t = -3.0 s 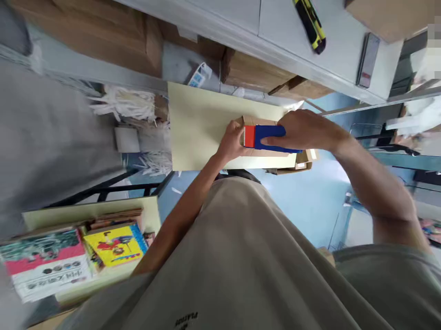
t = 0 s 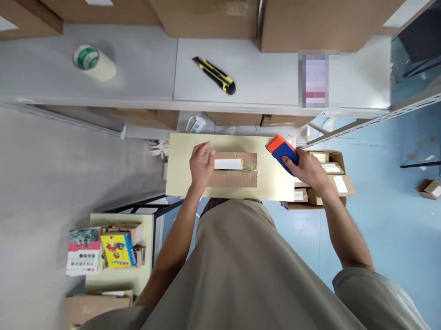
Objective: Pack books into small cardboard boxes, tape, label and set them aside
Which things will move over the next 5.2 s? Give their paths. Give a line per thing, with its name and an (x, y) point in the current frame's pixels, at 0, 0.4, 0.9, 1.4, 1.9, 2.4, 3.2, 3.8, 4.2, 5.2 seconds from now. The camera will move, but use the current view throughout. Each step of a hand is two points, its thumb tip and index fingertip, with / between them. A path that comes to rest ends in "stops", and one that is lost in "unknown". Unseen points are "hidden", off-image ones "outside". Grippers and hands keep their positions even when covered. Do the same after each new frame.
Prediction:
orange and blue tape dispenser: (285, 154) (277, 70) stops
small taped cardboard box: (232, 170) (233, 170) (233, 170) (231, 170) (230, 168) (229, 158) stops
white shipping label: (282, 145) (282, 145) (282, 145) (282, 145) (282, 145) (282, 145) (282, 145) (283, 143) (284, 142) (269, 142)
left hand: (214, 151)/(213, 143) (272, 102)/(282, 85) (207, 163)/(203, 157) (209, 171)/(209, 168) (207, 170)/(209, 166) (208, 178)/(208, 174) (269, 152)/(270, 148) (272, 150)/(272, 147) (271, 146)/(273, 145) (262, 135)/(261, 139)
right hand: (284, 158)/(290, 159) (274, 89)/(281, 78) (259, 155)/(266, 143) (256, 170)/(261, 165) (254, 169)/(257, 167) (253, 176)/(253, 176) (291, 148)/(290, 149) (290, 146)/(288, 150) (295, 142)/(291, 146) (274, 140)/(270, 146)

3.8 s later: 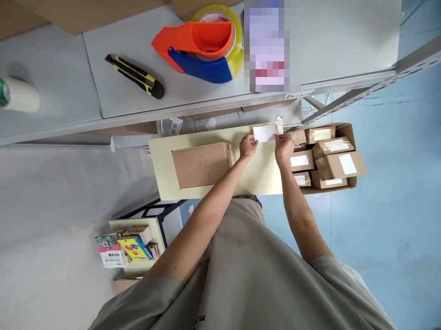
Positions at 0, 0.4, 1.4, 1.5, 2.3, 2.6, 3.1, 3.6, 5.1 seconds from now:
white shipping label: (265, 133) (265, 132) (246, 136) (241, 131) (160, 188) (107, 208) (70, 215) (86, 222) (79, 215)
left hand: (256, 140)/(256, 137) (254, 137)/(256, 136) (237, 128)/(239, 131) (235, 125)/(237, 128) (170, 200)/(175, 184) (130, 216)/(147, 204) (105, 221)/(122, 215) (125, 215)/(132, 213) (130, 161)/(132, 161)
right hand: (277, 133)/(276, 138) (280, 129)/(278, 133) (257, 128)/(254, 136) (257, 128)/(254, 136) (190, 181)/(205, 181) (149, 197)/(173, 194) (116, 200)/(144, 198) (105, 221)/(130, 212) (111, 213)/(132, 213)

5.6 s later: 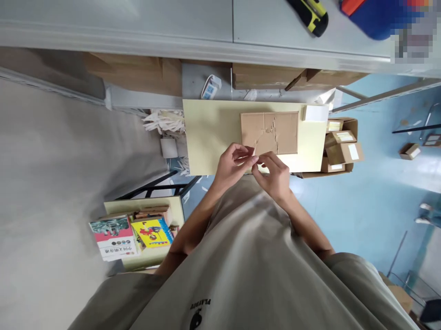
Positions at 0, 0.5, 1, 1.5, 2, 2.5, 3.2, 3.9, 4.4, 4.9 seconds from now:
white shipping label: (254, 154) (284, 136) (306, 149) (286, 156) (278, 142) (268, 133) stops
left hand: (258, 157)/(246, 154) (279, 150)/(268, 156) (294, 160)/(290, 163) (275, 155)/(260, 150) (264, 136)/(254, 139) (252, 131)/(251, 129) (262, 128)/(252, 124) (269, 149)/(258, 131) (260, 157)/(256, 136) (254, 158)/(253, 136)
right hand: (255, 161)/(252, 163) (299, 155)/(294, 151) (314, 139)/(307, 141) (308, 161)/(299, 162) (298, 137)/(292, 143) (280, 131)/(280, 135) (283, 134)/(278, 130) (264, 145)/(259, 130) (263, 145)/(262, 129) (268, 148)/(268, 132)

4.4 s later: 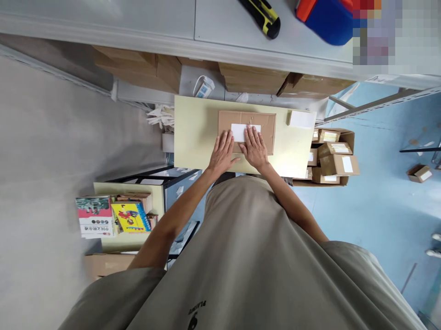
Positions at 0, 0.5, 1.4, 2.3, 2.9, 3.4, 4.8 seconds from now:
small taped cardboard box: (247, 133) (247, 133) (245, 142) (266, 159) (357, 165) (340, 162) hidden
white shipping label: (246, 133) (246, 133) (242, 161) hidden hidden hidden hidden
left hand: (239, 156)/(235, 135) (232, 157)/(233, 135) (220, 142)/(221, 146) (240, 155)/(236, 155) (323, 166)/(318, 163) (320, 164)/(322, 164) (133, 258)/(140, 250)

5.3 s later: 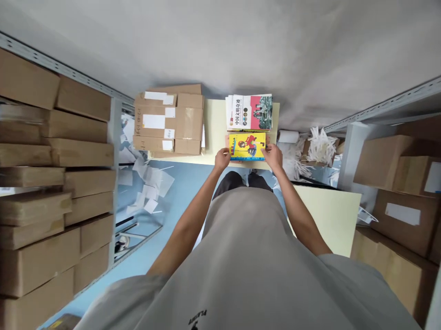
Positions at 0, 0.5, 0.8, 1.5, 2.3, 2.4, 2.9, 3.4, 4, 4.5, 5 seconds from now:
yellow cartoon book: (247, 147) (248, 147) (250, 146) (241, 144) (243, 171) (255, 185) (333, 256) (354, 278) (363, 274) (360, 274) (370, 286)
left hand: (232, 155)/(231, 151) (234, 145)/(231, 149) (238, 143)/(232, 146) (226, 142)/(225, 144) (232, 172)/(240, 166) (246, 182)/(250, 177) (327, 257)/(316, 241) (352, 276)/(343, 254) (364, 281)/(349, 260) (359, 268)/(353, 248) (369, 282)/(353, 260)
right hand: (261, 149)/(263, 149) (260, 147)/(267, 148) (262, 146)/(269, 148) (252, 144)/(258, 146) (243, 194)/(247, 192) (254, 209)/(256, 205) (325, 274)/(320, 261) (360, 295)/(342, 274) (367, 294)/(354, 270) (368, 294)/(346, 268) (372, 311)/(355, 277)

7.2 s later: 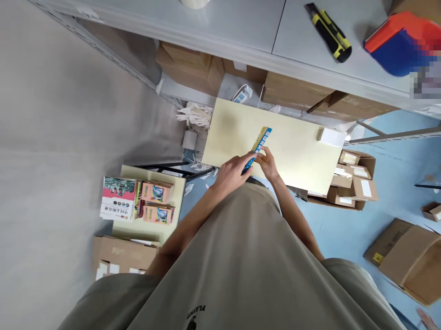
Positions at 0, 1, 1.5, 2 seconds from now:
yellow cartoon book: (257, 149) (227, 115) (227, 115) hidden
left hand: (248, 166)/(254, 153) (200, 149)/(202, 144) unknown
right hand: (253, 155)/(257, 151) (226, 129)/(225, 129) (209, 137)/(211, 136) (219, 145)/(220, 141)

